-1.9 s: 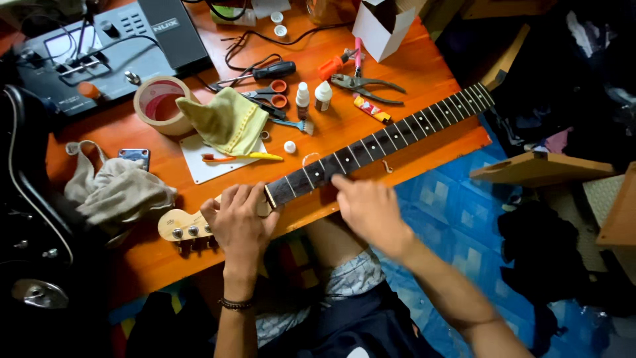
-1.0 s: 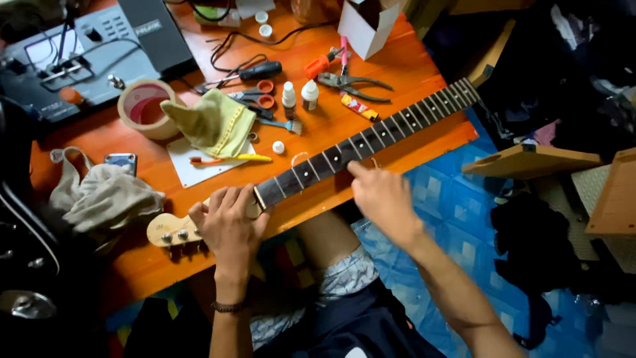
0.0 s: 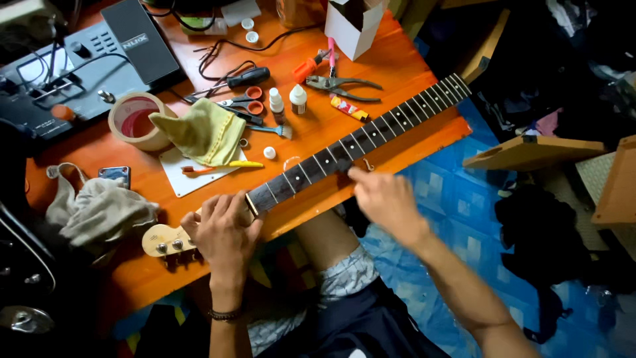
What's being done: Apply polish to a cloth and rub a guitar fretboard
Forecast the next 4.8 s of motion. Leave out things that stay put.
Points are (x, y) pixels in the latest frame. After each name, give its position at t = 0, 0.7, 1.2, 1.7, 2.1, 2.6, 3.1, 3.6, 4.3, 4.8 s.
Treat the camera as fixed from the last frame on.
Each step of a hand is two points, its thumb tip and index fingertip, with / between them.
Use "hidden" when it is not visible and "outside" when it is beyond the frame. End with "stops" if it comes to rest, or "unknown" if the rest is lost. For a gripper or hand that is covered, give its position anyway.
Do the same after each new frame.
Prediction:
small dark polishing cloth: (345, 165) (335, 162) (337, 166) (358, 151) (356, 156) (364, 133) (365, 138) (335, 154) (334, 153) (313, 162)
right hand: (363, 183)/(349, 170) (353, 183)/(339, 171) (339, 195)/(338, 188) (372, 178)/(359, 167) (374, 176)/(358, 164) (380, 162)/(365, 151) (378, 166)/(364, 157) (350, 174)/(336, 166) (345, 178)/(333, 167) (328, 194)/(317, 182)

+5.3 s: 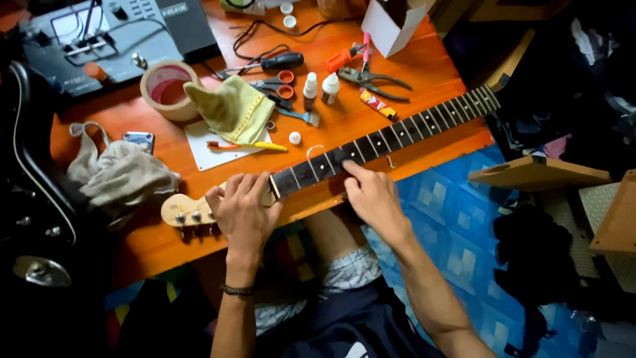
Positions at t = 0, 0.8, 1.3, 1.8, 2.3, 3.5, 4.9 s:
small dark polishing cloth: (341, 156) (321, 180) (318, 178) (316, 163) (304, 166) (281, 193) (349, 156)
right hand: (350, 188)/(339, 174) (336, 201)/(326, 185) (328, 202)/(319, 187) (325, 188)/(315, 174) (315, 195)/(303, 182) (293, 211)/(280, 198) (360, 184)/(350, 166)

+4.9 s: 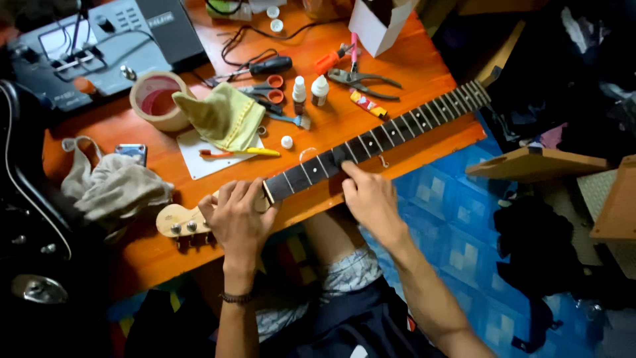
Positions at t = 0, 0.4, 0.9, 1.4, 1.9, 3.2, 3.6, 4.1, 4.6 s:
small dark polishing cloth: (341, 156) (346, 166) (357, 147) (374, 135) (375, 154) (374, 154) (383, 149) (378, 137) (380, 126)
right hand: (353, 184)/(343, 166) (357, 190)/(347, 173) (369, 176)/(359, 158) (382, 167)/(373, 152) (387, 175)/(375, 160) (383, 179)/(371, 164) (397, 171)/(388, 158) (393, 162)/(383, 146) (396, 147)/(383, 133)

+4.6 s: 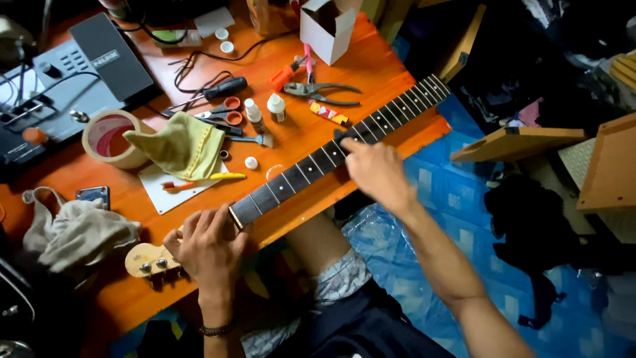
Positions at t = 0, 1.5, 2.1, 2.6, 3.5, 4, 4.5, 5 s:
small dark polishing cloth: (341, 137) (367, 145) (356, 144) (352, 141) (330, 175) (319, 173) (294, 198) (373, 142)
left hand: (243, 221)/(232, 210) (241, 232)/(232, 207) stops
right hand: (359, 157)/(346, 143) (383, 169)/(373, 154) (370, 168)/(362, 152) (367, 164)/(358, 146) (345, 194)/(335, 179) (335, 201)/(320, 183) (313, 220)/(301, 205) (380, 170)/(375, 153)

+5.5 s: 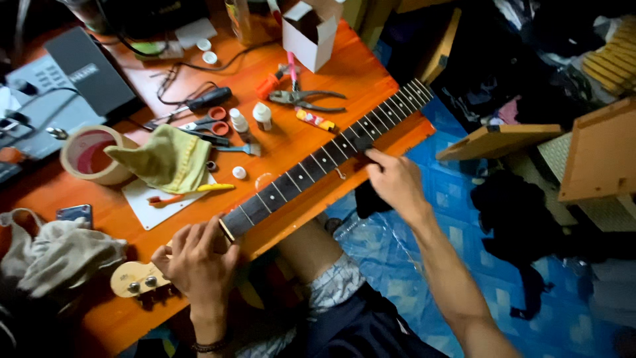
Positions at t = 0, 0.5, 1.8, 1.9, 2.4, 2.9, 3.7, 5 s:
small dark polishing cloth: (362, 144) (360, 150) (358, 140) (355, 136) (358, 142) (351, 143) (364, 128) (373, 146)
right hand: (375, 168)/(368, 153) (378, 169)/(368, 158) (371, 159)/(360, 145) (372, 158)/(361, 143) (372, 160)/(361, 145) (368, 160)/(357, 145) (380, 149)/(370, 134) (388, 163)/(378, 150)

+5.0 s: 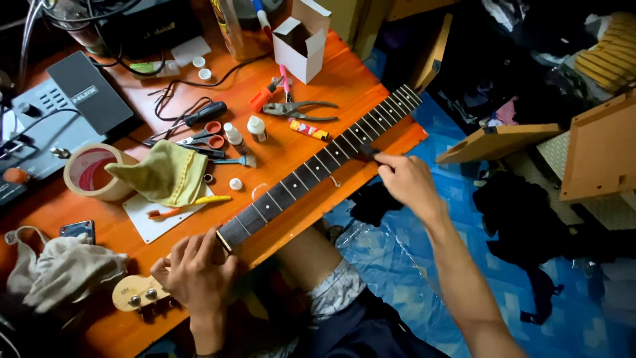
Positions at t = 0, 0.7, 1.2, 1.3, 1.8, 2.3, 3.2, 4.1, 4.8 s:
small dark polishing cloth: (367, 151) (358, 146) (358, 147) (363, 150) (365, 146) (367, 145) (368, 134) (354, 139) (348, 140)
left hand: (229, 252)/(218, 228) (227, 250)/(219, 228) (227, 249)/(219, 227) (228, 248)/(219, 227) (228, 249)/(217, 229) (229, 246)/(218, 229) (229, 251)/(219, 227) (214, 257)/(202, 237) (297, 201)/(276, 179)
right hand: (381, 167)/(372, 156) (374, 165)/(366, 149) (372, 167)/(366, 152) (375, 168)/(368, 154) (376, 169)/(370, 155) (382, 163)/(374, 149) (384, 154)/(375, 142) (370, 158)/(357, 146) (364, 159)/(351, 150)

